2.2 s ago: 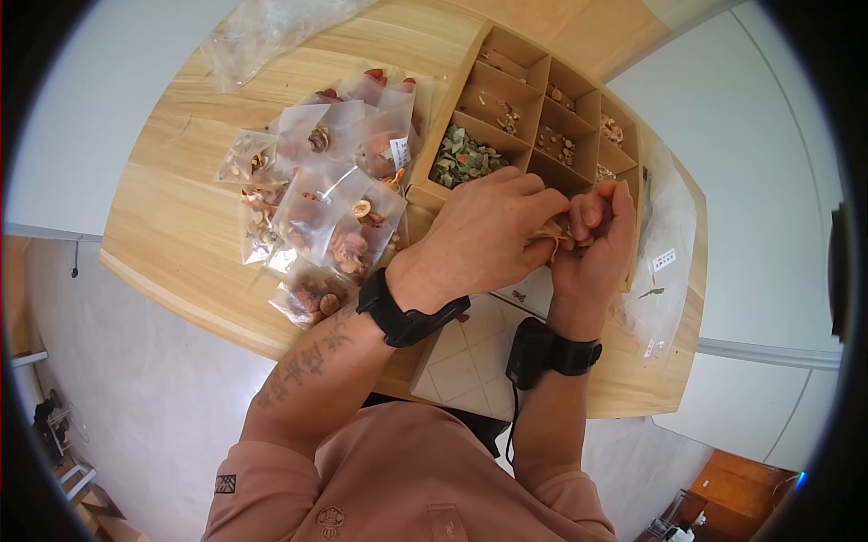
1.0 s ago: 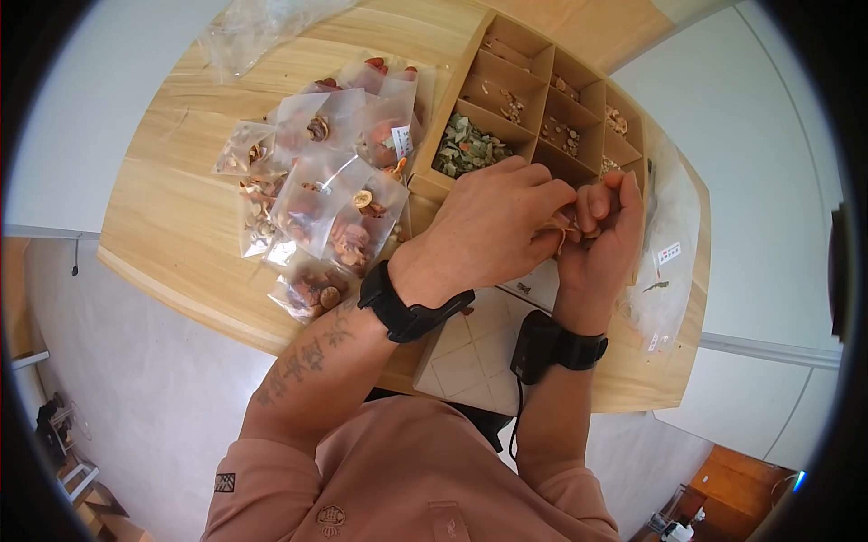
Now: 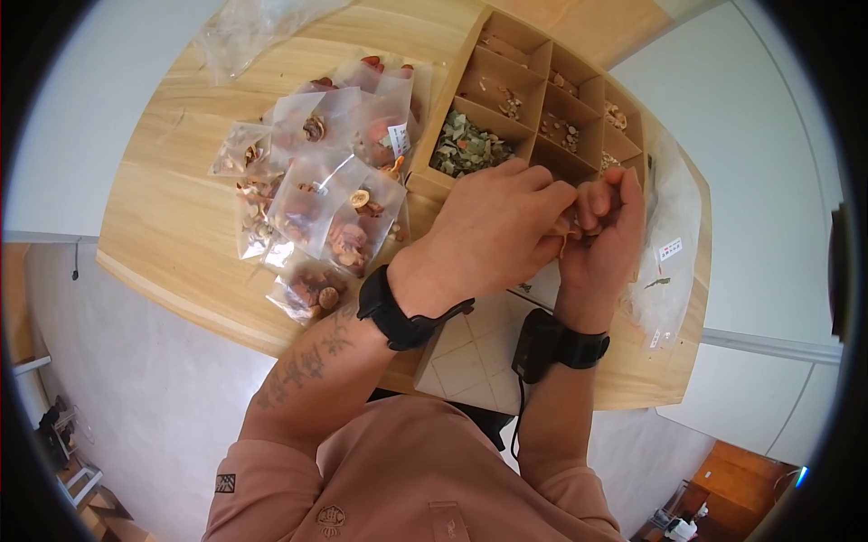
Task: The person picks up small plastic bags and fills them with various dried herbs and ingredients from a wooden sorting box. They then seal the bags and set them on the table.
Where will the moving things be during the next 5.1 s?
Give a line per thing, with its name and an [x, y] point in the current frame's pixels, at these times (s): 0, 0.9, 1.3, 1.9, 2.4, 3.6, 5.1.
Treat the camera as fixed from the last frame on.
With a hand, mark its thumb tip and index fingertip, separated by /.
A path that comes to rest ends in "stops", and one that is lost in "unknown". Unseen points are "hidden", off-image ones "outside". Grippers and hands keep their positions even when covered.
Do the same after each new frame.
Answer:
left hand: [545, 233]/[561, 213] [544, 234]/[566, 201] [546, 235]/[571, 200] [545, 234]/[573, 198] [546, 234]/[572, 195] [553, 237]/[564, 211] unknown

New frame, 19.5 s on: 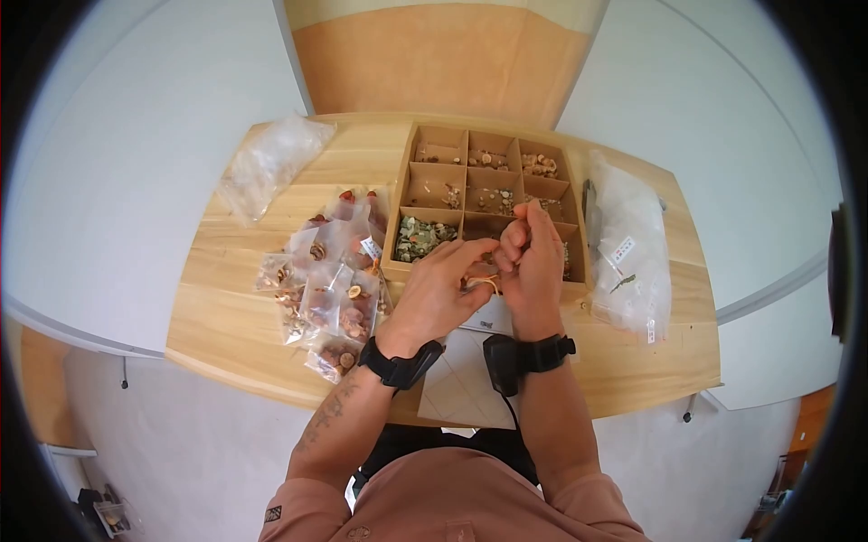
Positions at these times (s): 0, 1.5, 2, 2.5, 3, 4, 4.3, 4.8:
small clear bag of dried herbs: [484, 274] [452, 273] [451, 283] [452, 282] [450, 283] [461, 279] [454, 274] [277, 234]
left hand: [480, 285]/[493, 241] [478, 301]/[456, 227] [479, 305]/[446, 225] [477, 305]/[450, 228] [474, 302]/[452, 225] [467, 294]/[445, 225] [456, 292]/[437, 222] [296, 248]/[292, 206]
right hand: [536, 203]/[519, 212] [519, 181]/[499, 196] [489, 165]/[467, 185] [490, 170]/[467, 189] [489, 180]/[460, 204] [474, 251]/[468, 245] [467, 246]/[462, 228] [508, 288]/[493, 278]

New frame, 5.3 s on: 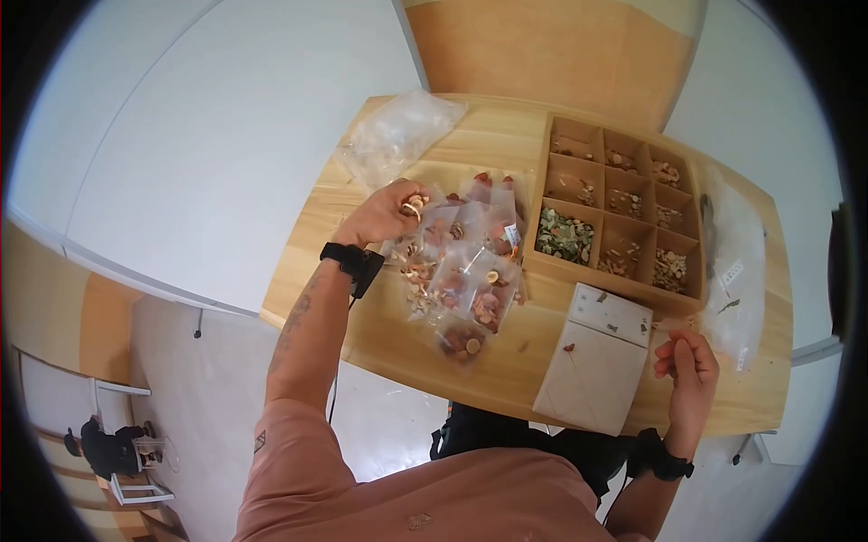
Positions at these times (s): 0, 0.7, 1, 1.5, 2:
left hand: [416, 223]/[429, 198] [412, 235]/[438, 183] [407, 239]/[419, 173] [375, 259]/[365, 222] [488, 390]/[491, 370]
right hand: [681, 339]/[671, 334] [694, 358]/[685, 354] [687, 354]/[684, 349] [671, 359]/[674, 346] [699, 385]/[698, 376]

